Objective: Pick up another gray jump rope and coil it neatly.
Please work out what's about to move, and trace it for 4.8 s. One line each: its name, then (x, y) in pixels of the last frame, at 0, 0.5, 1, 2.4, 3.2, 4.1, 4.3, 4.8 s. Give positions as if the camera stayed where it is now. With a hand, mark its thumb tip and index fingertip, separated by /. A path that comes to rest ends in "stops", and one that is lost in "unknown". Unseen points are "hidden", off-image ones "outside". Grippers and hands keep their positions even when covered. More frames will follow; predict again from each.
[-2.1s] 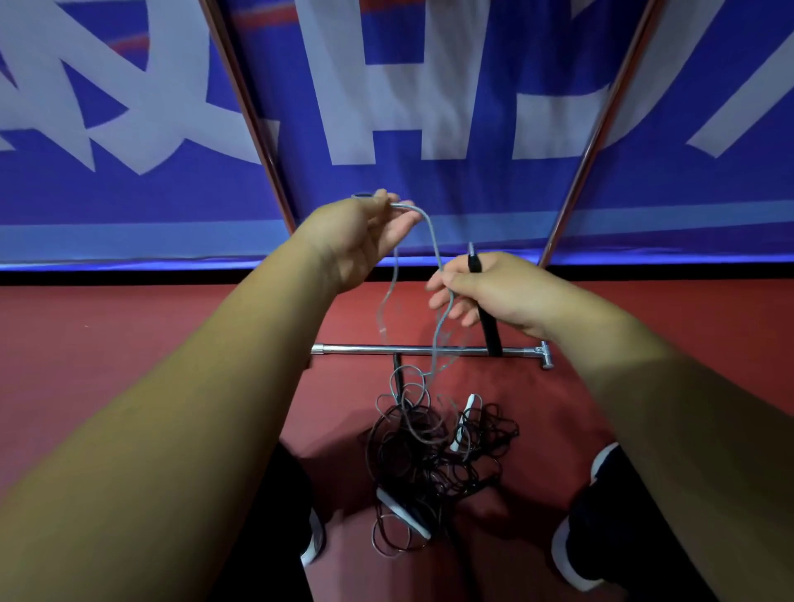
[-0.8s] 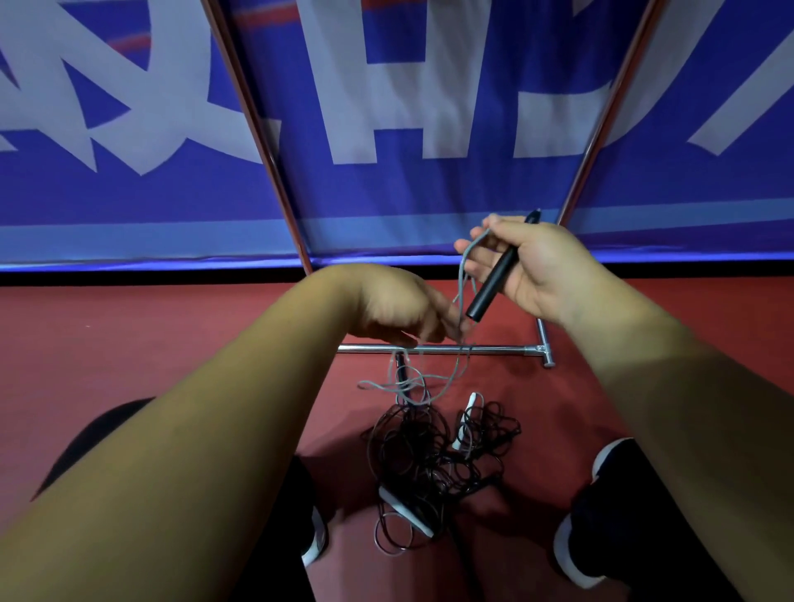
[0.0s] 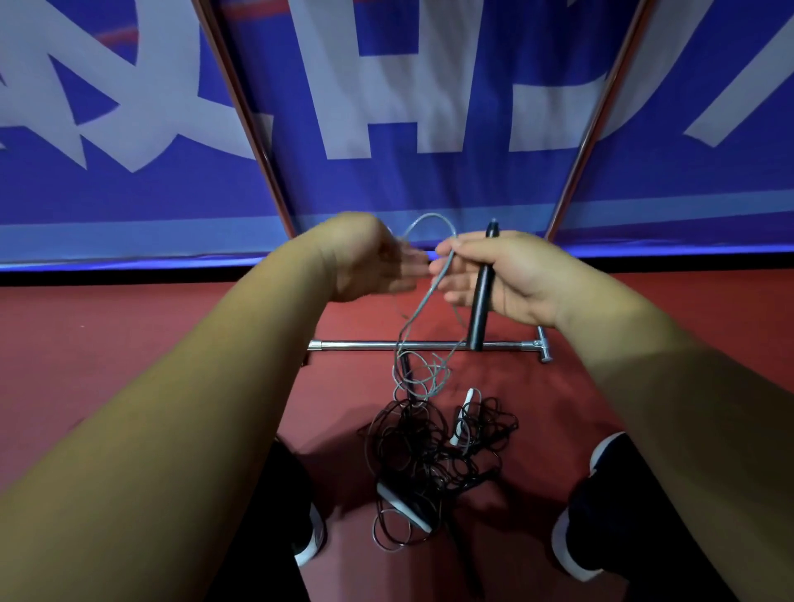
gray jump rope with black handles: (444, 298) (459, 300) (443, 304) (460, 323) (468, 322) (425, 270) (430, 267) (452, 254)
left hand: (395, 255)/(419, 253) (444, 296)/(466, 306) (398, 255)/(428, 256) (435, 277)/(450, 286) (435, 276)/(445, 277) (394, 228)/(391, 245) (394, 248)/(396, 261) (407, 292)/(414, 286)
right hand: (451, 246)/(438, 253) (488, 236)/(467, 244) (451, 248)/(435, 252) (475, 286)/(445, 286) (423, 309)/(446, 325) (455, 249)/(465, 262) (446, 239)/(470, 273) (484, 217)/(484, 240)

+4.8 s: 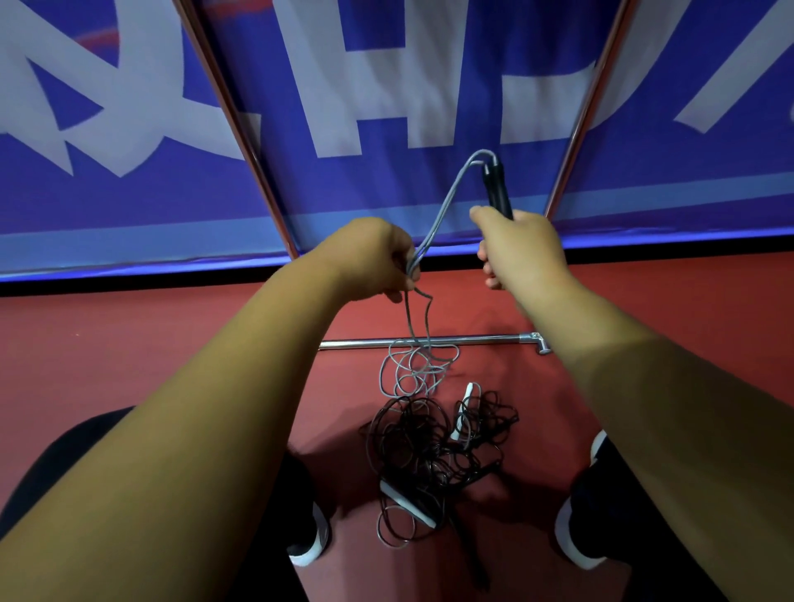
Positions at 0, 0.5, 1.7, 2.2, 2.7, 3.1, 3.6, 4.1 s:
left hand: (402, 289)/(409, 282) (415, 256)/(417, 252) (437, 215)/(452, 207) (417, 193)/(434, 195) (430, 228)/(453, 216) (430, 218)/(439, 203) (414, 195)/(422, 186) (425, 210)/(425, 207)
right hand: (477, 210)/(478, 234) (479, 191)/(483, 230) (478, 196)/(475, 236) (453, 261)/(443, 270) (461, 265)/(457, 250) (455, 270)/(458, 251) (445, 266)/(442, 265) (443, 243)/(444, 256)

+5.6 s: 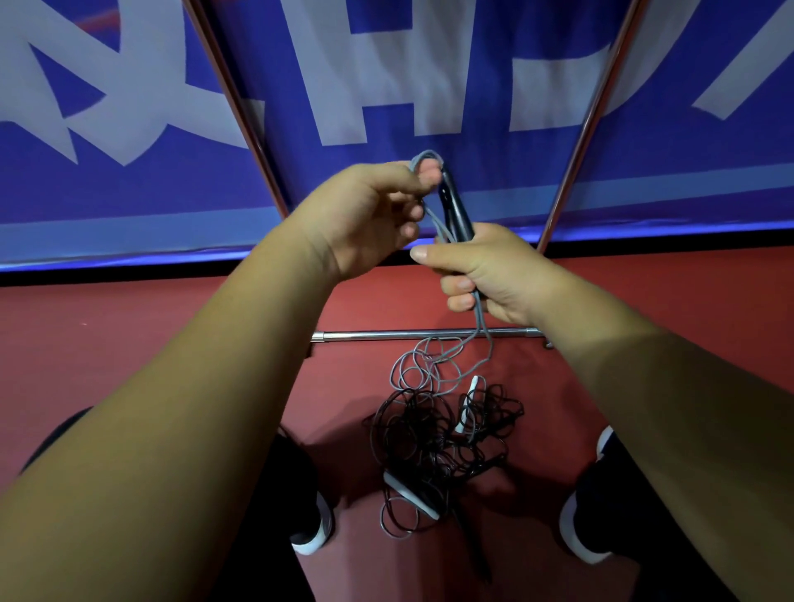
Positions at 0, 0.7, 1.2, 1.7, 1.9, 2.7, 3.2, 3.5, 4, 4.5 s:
gray jump rope with black handles: (457, 242) (457, 237) (447, 254) (453, 235) (480, 214) (465, 218) (431, 251) (438, 318) (463, 273) (460, 228)
left hand: (430, 187)/(437, 174) (428, 177)/(427, 176) (419, 200)/(426, 204) (412, 143)/(411, 185) (419, 209)/(449, 247) (410, 238)/(407, 262) (409, 244)/(410, 238) (423, 285)/(436, 279) (440, 306)/(446, 304) (447, 259)/(422, 281)
right hand: (413, 257)/(438, 248) (416, 242)/(424, 243) (418, 279)/(435, 275) (424, 239)/(423, 258) (450, 193)/(443, 212) (443, 221)/(439, 234) (435, 314)/(412, 296) (478, 369)/(439, 332) (482, 313)/(478, 313) (453, 259)/(449, 238)

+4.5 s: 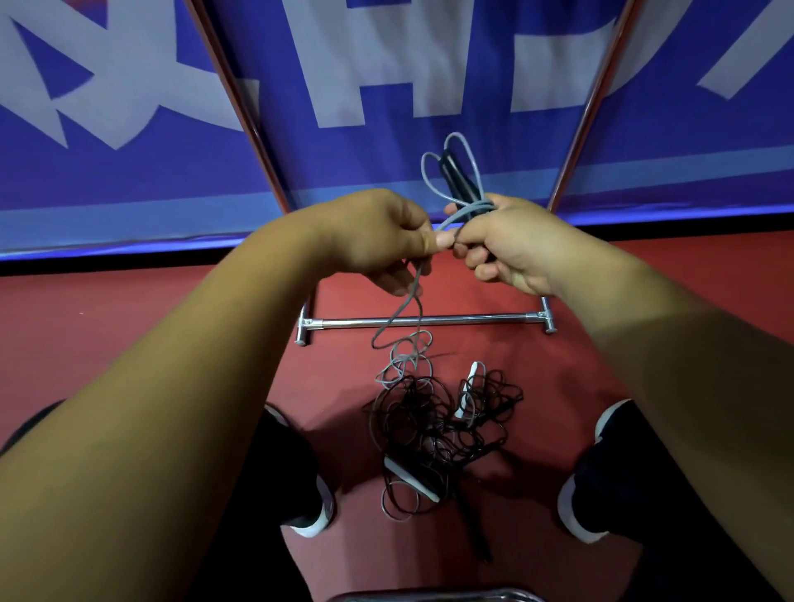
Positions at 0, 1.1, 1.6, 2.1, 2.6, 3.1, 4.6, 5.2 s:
gray jump rope with black handles: (462, 209) (457, 205) (450, 203) (477, 195) (448, 216) (430, 300) (472, 187) (428, 231)
left hand: (448, 240)/(423, 263) (446, 182)/(440, 203) (435, 162)/(435, 194) (440, 239)/(439, 273) (424, 280)/(419, 300) (427, 257)/(436, 261) (446, 216)/(435, 257) (417, 262)/(414, 280)
right hand: (454, 241)/(450, 220) (454, 190)/(449, 222) (445, 228)/(442, 218) (471, 193)/(487, 206) (455, 235)/(468, 234) (463, 322)/(439, 320) (462, 177)/(454, 199) (435, 250)/(460, 267)

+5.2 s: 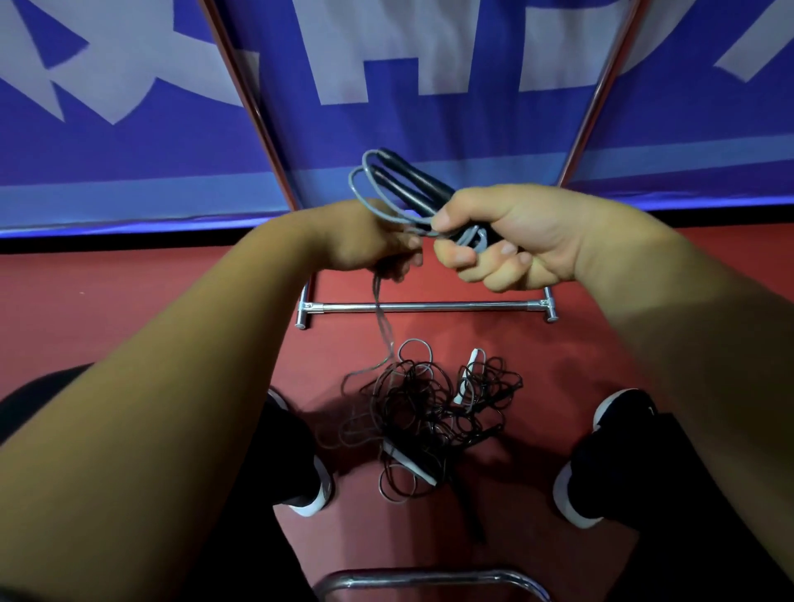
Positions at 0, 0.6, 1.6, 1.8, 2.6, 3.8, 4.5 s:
gray jump rope with black handles: (428, 209) (427, 260) (452, 188) (440, 197) (442, 264) (476, 176) (454, 194)
left hand: (416, 243)/(413, 261) (431, 223)/(445, 215) (420, 245)/(436, 244) (420, 268)/(428, 268) (436, 235)/(448, 218) (438, 190)/(438, 200) (435, 231)/(429, 266)
right hand: (436, 228)/(460, 245) (443, 295)/(445, 282) (447, 163)/(456, 196) (432, 185)/(448, 202) (454, 280)/(486, 308) (479, 144)/(469, 186) (451, 186)/(461, 202)

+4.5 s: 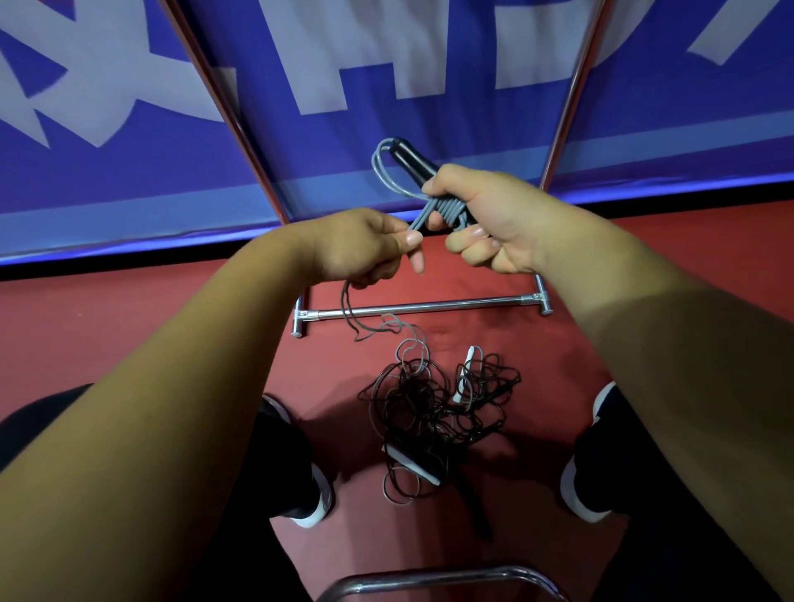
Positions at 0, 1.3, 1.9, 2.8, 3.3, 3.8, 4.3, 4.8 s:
gray jump rope with black handles: (432, 196) (441, 245) (435, 217) (432, 226) (431, 216) (425, 219) (437, 292) (444, 225)
left hand: (416, 234)/(413, 269) (400, 276)/(406, 287) (417, 185)/(396, 225) (416, 202)/(417, 230) (424, 239)/(422, 273) (415, 246)/(411, 273) (420, 240)/(431, 234) (407, 242)/(388, 258)
right hand: (428, 189)/(439, 204) (430, 248)/(440, 255) (435, 227)/(440, 219) (431, 236)/(430, 234) (419, 200)/(428, 226) (413, 205)/(412, 237) (420, 291)/(427, 323) (430, 205)/(425, 224)

